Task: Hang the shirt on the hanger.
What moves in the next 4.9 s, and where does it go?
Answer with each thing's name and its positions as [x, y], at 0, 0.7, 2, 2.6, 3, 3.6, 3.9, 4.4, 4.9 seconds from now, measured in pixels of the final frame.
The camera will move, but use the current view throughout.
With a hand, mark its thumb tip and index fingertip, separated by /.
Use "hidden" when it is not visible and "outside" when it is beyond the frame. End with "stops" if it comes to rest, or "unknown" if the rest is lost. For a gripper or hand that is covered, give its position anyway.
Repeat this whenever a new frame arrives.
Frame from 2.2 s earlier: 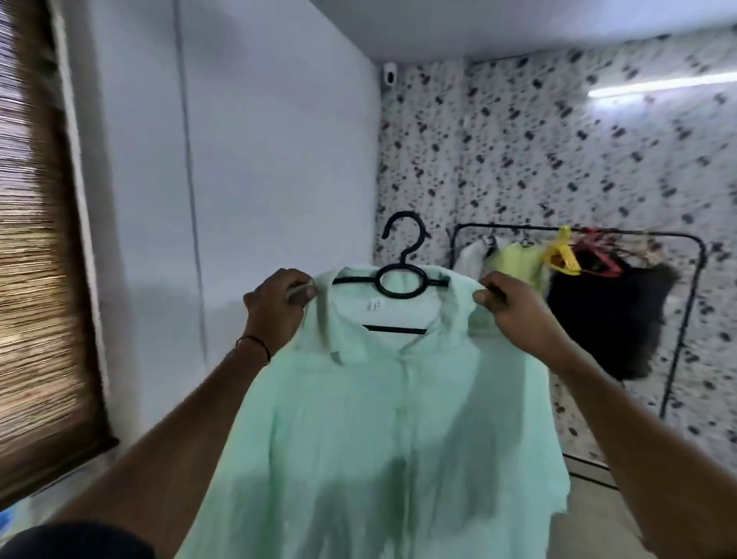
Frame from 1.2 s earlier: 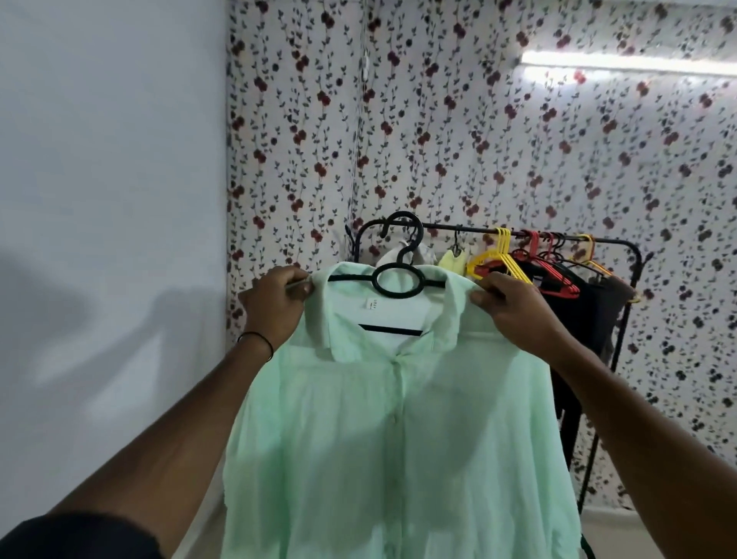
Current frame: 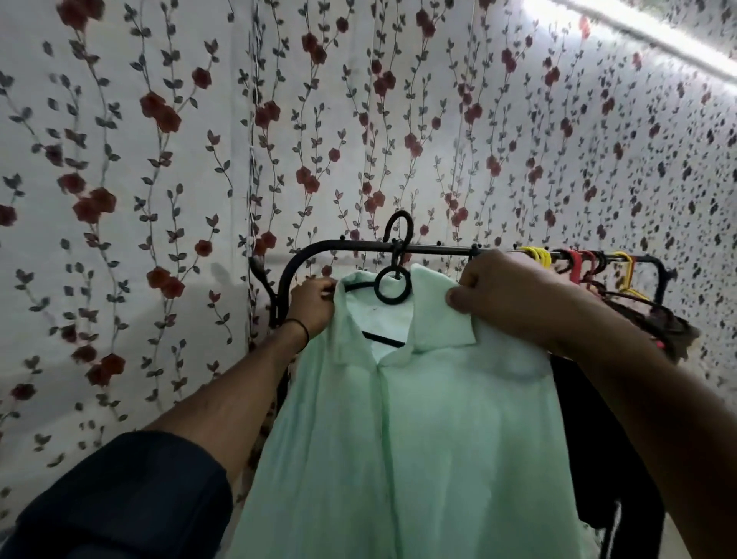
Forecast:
mint green button-up shirt: [415, 426] [394, 408] [340, 410] [341, 425] [343, 425] [363, 433] [347, 438] [347, 441] [350, 452]
black plastic hanger: [393, 285] [390, 287] [343, 289] [351, 274] [352, 277] [350, 272] [336, 276] [347, 282] [351, 291]
off-white shirt on a hanger: [512, 435] [512, 435] [512, 435] [512, 435] [512, 435] [512, 435] [416, 410] [432, 431] [435, 453]
left hand: [338, 292]/[343, 289] [362, 296]/[371, 296] [299, 278]/[313, 242] [323, 277]/[331, 265] [365, 286]/[344, 298] [394, 291]/[389, 300] [371, 293]/[352, 315] [382, 306]/[372, 317] [353, 296]/[352, 282]
right hand: [446, 290]/[465, 304] [408, 285]/[425, 295] [364, 304]/[372, 309] [369, 312]/[354, 302] unknown

